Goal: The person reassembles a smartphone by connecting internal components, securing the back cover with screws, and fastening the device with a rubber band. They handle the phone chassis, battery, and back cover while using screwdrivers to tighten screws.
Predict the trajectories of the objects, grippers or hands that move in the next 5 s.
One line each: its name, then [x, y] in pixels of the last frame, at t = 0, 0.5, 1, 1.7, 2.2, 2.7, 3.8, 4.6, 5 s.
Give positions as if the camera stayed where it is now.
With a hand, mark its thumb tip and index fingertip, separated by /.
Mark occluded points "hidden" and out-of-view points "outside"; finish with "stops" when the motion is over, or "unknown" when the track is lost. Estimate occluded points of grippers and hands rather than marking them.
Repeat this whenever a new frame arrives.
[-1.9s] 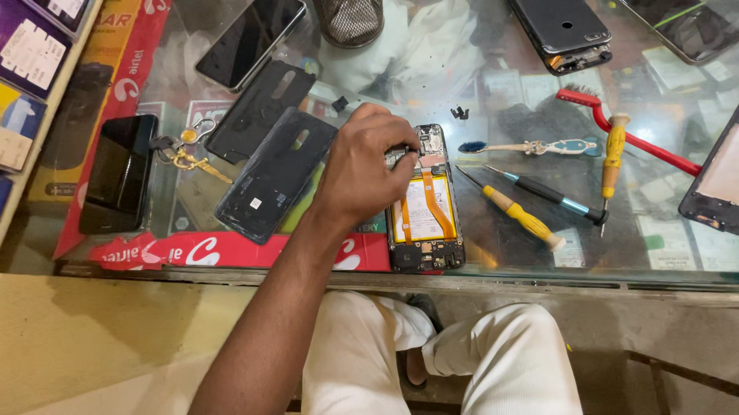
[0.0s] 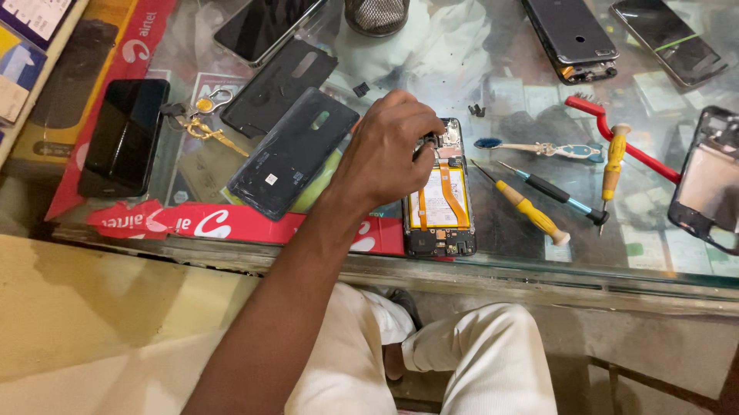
left hand: [427, 143]/[437, 131] [431, 144]/[436, 142] [429, 146]/[436, 145] [433, 160]/[434, 146] [429, 154]/[436, 143] [406, 135]/[424, 126] [390, 117]/[401, 105] [370, 260]/[363, 226] [398, 247]/[376, 214]

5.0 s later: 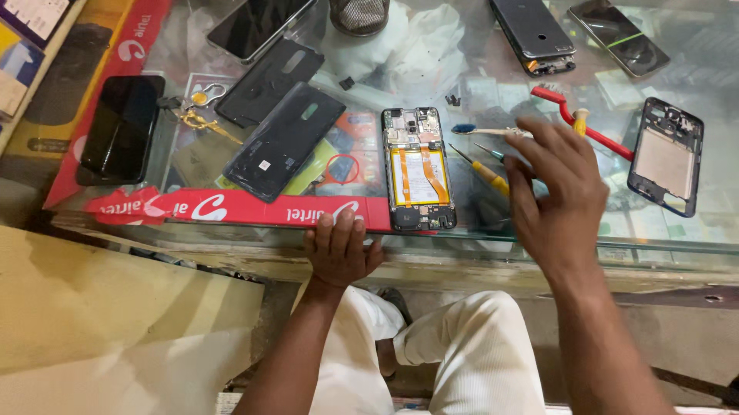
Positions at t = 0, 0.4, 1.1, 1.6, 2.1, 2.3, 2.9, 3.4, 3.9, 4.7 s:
tiny black camera module: [450, 99] [454, 105] [502, 123] [496, 154] [503, 230] [480, 242] [435, 105] stops
tiny black phone component: [457, 101] [457, 101] [457, 101] [457, 101] [457, 101] [457, 101] [457, 101] [463, 96] [446, 223] [449, 225]
right hand: [514, 162]/[514, 140] [468, 113]/[461, 103] [514, 125]/[511, 115] [497, 156]/[510, 118] [523, 225]/[512, 217] [491, 242]/[496, 224] [483, 103]/[483, 90] [477, 102]/[480, 98] [473, 229]/[462, 218] [468, 234]/[462, 219]

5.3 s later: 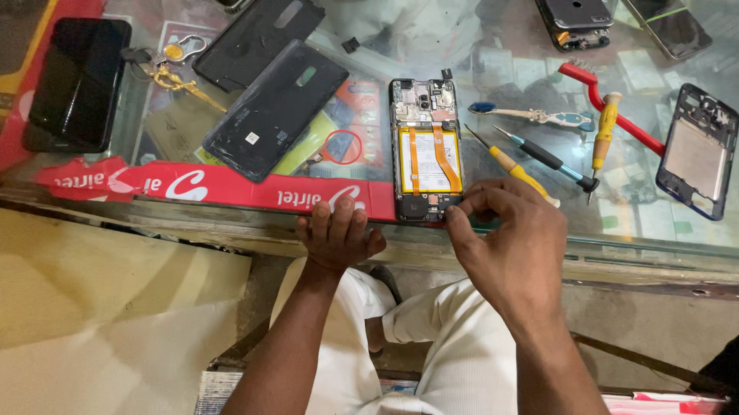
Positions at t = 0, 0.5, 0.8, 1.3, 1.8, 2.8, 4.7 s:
left hand: [390, 222]/[370, 190] [390, 225]/[370, 191] [388, 226]/[368, 193] [388, 224]/[368, 192] [389, 223]/[368, 191] [388, 220]/[366, 186] [256, 347]/[252, 347]
right hand: [456, 214]/[465, 209] [467, 227]/[476, 212] [454, 228]/[457, 211] [451, 227]/[463, 212] [452, 229]/[454, 212] [449, 225]/[487, 210] [517, 342]/[525, 349]

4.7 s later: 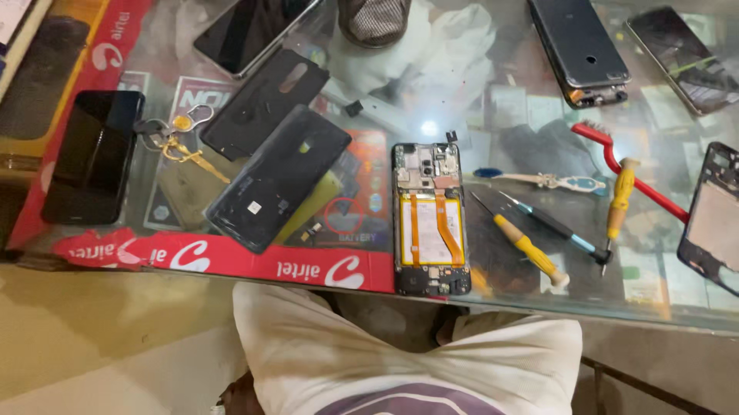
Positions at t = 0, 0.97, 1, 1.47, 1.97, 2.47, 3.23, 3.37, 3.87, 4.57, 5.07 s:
black phone midframe with silver panel: [714, 217] [714, 217] [714, 217] [686, 224] [659, 232] [446, 272] [425, 247] [433, 211] [427, 198] stops
left hand: [267, 377]/[264, 377] [259, 363]/[260, 353] [259, 362]/[260, 351] [295, 322]/[296, 310] [412, 349]/[413, 337] [390, 294]/[381, 251] [390, 228]/[368, 177] [400, 185]/[382, 134] [397, 165]/[392, 138] [412, 152]/[408, 127] [417, 149]/[400, 139]
right hand: [535, 381]/[543, 389] [704, 338]/outside [707, 330]/outside unknown

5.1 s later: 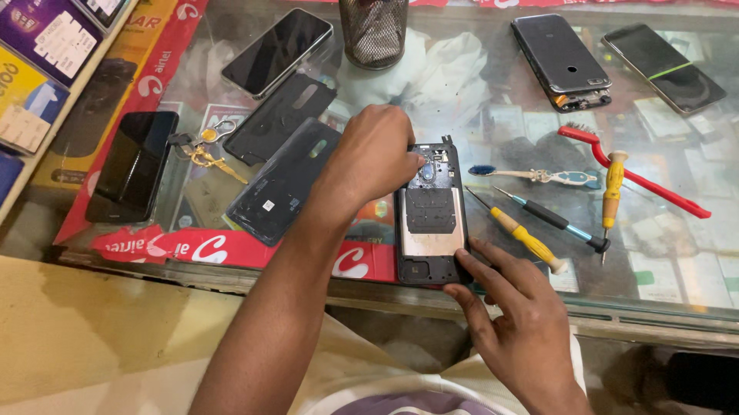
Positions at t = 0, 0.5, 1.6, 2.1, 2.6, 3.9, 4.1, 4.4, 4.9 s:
left hand: [418, 159]/[403, 152] [368, 105]/[379, 92] [440, 137]/[462, 121] [435, 152]/[445, 147] [427, 149]/[444, 142] [438, 157]/[431, 144] [432, 154]/[423, 140] [432, 147]/[424, 137] [445, 150]/[430, 140]

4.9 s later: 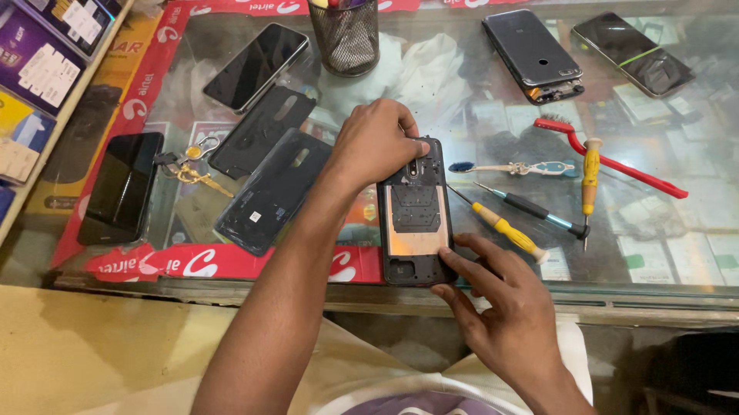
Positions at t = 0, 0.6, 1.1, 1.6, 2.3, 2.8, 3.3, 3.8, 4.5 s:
black phone midframe with silver panel: [416, 212] [415, 216] [415, 222] [421, 212] [429, 204] [425, 203] [416, 211] [418, 219] [420, 223]
left hand: [425, 149]/[410, 140] [393, 153]/[393, 151] [409, 147]/[391, 152] [412, 147]/[411, 131] [412, 170]/[403, 115] [404, 170]/[392, 122] [398, 171]/[389, 145] [391, 173]/[385, 154] [401, 189]/[415, 164]
right hand: [438, 289]/[445, 250] [433, 294]/[447, 255] [432, 298]/[446, 260] [443, 288]/[463, 237] [454, 229]/[472, 184] [455, 251]/[459, 193] [447, 254]/[449, 231] [451, 284]/[452, 253] [450, 298]/[452, 257]

